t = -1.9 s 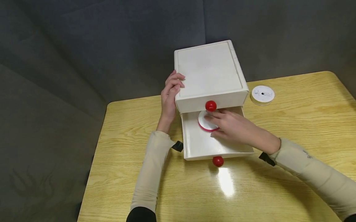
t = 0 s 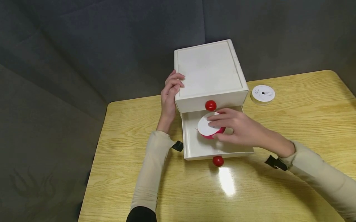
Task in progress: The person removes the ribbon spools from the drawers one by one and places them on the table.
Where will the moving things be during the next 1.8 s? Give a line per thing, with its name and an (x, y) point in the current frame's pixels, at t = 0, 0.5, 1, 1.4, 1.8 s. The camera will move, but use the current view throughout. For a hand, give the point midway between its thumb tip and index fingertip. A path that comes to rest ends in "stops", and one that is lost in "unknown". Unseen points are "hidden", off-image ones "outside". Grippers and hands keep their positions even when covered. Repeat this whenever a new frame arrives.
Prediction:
red ribbon spool: (211, 125) (219, 122) (233, 113) (249, 101) (264, 95)
right hand: (212, 129) (221, 127) (232, 119) (249, 109) (263, 101)

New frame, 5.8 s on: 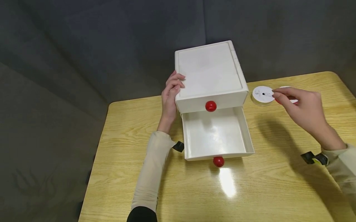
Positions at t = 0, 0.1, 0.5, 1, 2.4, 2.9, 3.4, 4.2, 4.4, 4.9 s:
white drawer with red knob: (217, 136) (217, 136) (217, 136) (217, 136) (217, 136) (216, 127) (214, 122) (212, 117) stops
right hand: (269, 95) (265, 102) (247, 130) (227, 160) (213, 161) (211, 145) (209, 133) (206, 123) (207, 122) (207, 120)

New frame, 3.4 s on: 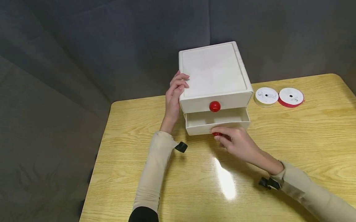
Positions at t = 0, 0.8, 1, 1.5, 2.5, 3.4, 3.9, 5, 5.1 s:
white drawer with red knob: hidden (214, 126) (214, 126) (214, 126) (214, 126) (214, 125) (214, 125) (216, 134) (216, 135)
right hand: (212, 134) (209, 124) (210, 123) (210, 121) (212, 130) (210, 129) (210, 129) (213, 145) (214, 146)

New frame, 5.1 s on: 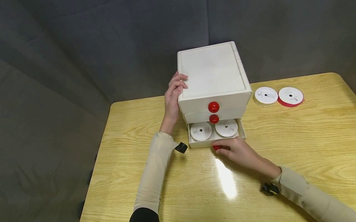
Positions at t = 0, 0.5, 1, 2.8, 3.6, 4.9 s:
white ribbon spool: (201, 131) (202, 135) (202, 140) (202, 140) (201, 141) (199, 141)
white ribbon spool: (226, 128) (227, 131) (228, 136) stops
right hand: (213, 146) (214, 152) (214, 157) (206, 141) (203, 143) (196, 144)

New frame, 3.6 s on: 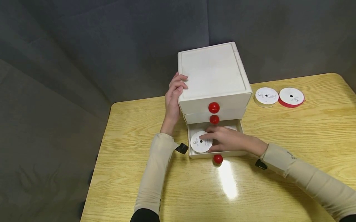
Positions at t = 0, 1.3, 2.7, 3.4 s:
white ribbon spool: (201, 142) (199, 142) (230, 132) (254, 119)
right hand: (204, 143) (197, 144) (228, 137) (251, 123)

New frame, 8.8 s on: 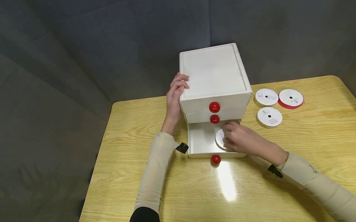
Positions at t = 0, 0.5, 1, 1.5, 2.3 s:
white ribbon spool: (226, 139) (218, 136) (217, 136) (215, 137) (219, 135)
right hand: (224, 140) (217, 140) (214, 140) (213, 140) (218, 137)

